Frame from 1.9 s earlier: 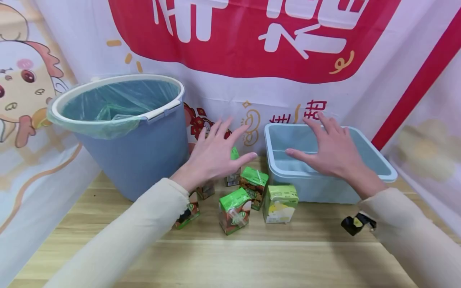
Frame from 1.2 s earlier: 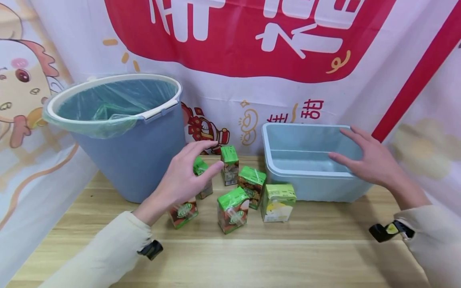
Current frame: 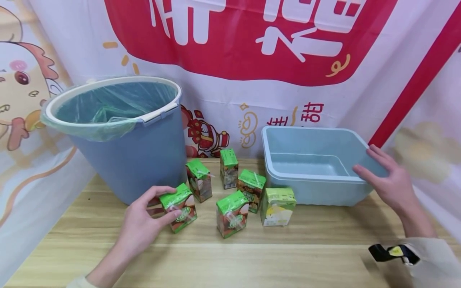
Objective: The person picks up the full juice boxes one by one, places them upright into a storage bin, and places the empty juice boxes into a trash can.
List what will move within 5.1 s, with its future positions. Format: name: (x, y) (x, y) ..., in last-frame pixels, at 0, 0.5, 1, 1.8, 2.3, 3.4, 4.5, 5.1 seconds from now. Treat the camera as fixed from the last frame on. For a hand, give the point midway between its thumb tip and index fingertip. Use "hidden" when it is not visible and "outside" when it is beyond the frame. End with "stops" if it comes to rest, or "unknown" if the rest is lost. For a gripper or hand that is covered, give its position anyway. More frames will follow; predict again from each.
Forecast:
green and brown juice box: (179, 208) (180, 208) (182, 203) (200, 170) (230, 149) (290, 133) (295, 154) (298, 160)
left hand: (176, 200) (175, 201) (175, 192) (191, 157) (222, 135) (285, 119) (294, 142) (295, 151)

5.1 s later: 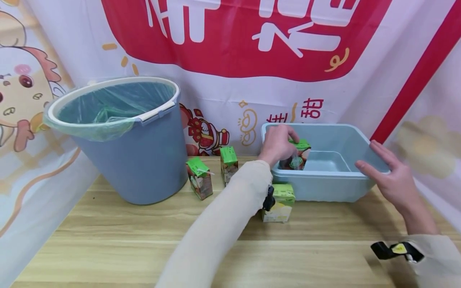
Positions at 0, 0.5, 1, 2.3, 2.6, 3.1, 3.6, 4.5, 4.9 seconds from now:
left hand: (294, 147) (294, 153) (299, 147) (255, 135) (238, 149) (224, 180) (228, 199) (225, 201) (224, 202)

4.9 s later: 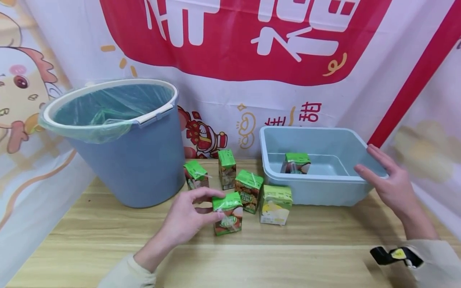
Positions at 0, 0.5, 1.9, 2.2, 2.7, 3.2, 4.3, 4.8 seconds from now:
green and brown juice box: (228, 214) (226, 211) (241, 164) (247, 145) (267, 132) (280, 124) (288, 140) (289, 143)
left hand: (222, 206) (221, 202) (234, 146) (241, 127) (260, 114) (272, 107) (285, 129) (286, 135)

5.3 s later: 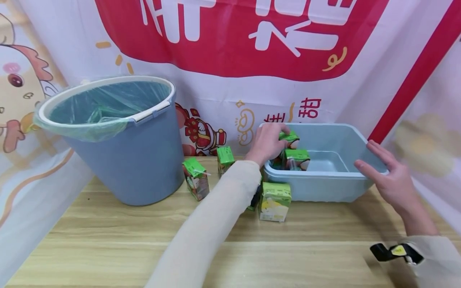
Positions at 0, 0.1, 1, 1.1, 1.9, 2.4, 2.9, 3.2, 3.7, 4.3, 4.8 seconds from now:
green and brown juice box: (288, 146) (288, 147) (280, 153) stops
left hand: (285, 138) (284, 139) (286, 136) (286, 135) (271, 136) (267, 159) (265, 180) (264, 189) (265, 192) (271, 196) (271, 198)

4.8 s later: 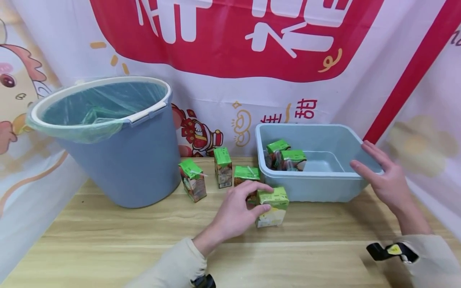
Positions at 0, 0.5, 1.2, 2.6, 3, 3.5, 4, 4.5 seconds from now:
yellow-green juice box: (272, 207) (273, 209) (278, 204) (306, 139) (313, 136) (318, 138) (321, 146) (321, 157)
left hand: (269, 198) (270, 201) (276, 193) (297, 121) (303, 121) (309, 125) (316, 133) (316, 148)

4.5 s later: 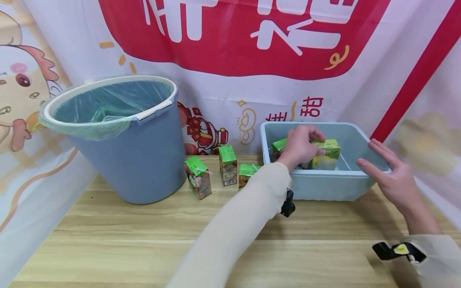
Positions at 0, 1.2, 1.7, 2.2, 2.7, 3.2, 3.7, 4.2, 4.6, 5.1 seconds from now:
left hand: (321, 146) (318, 154) (317, 140) (301, 131) (239, 131) (146, 120) (93, 112) (96, 114) stops
right hand: (362, 151) (360, 152) (361, 151) (360, 151) (361, 151) (361, 151) (360, 151) (360, 149) (342, 133) (294, 141)

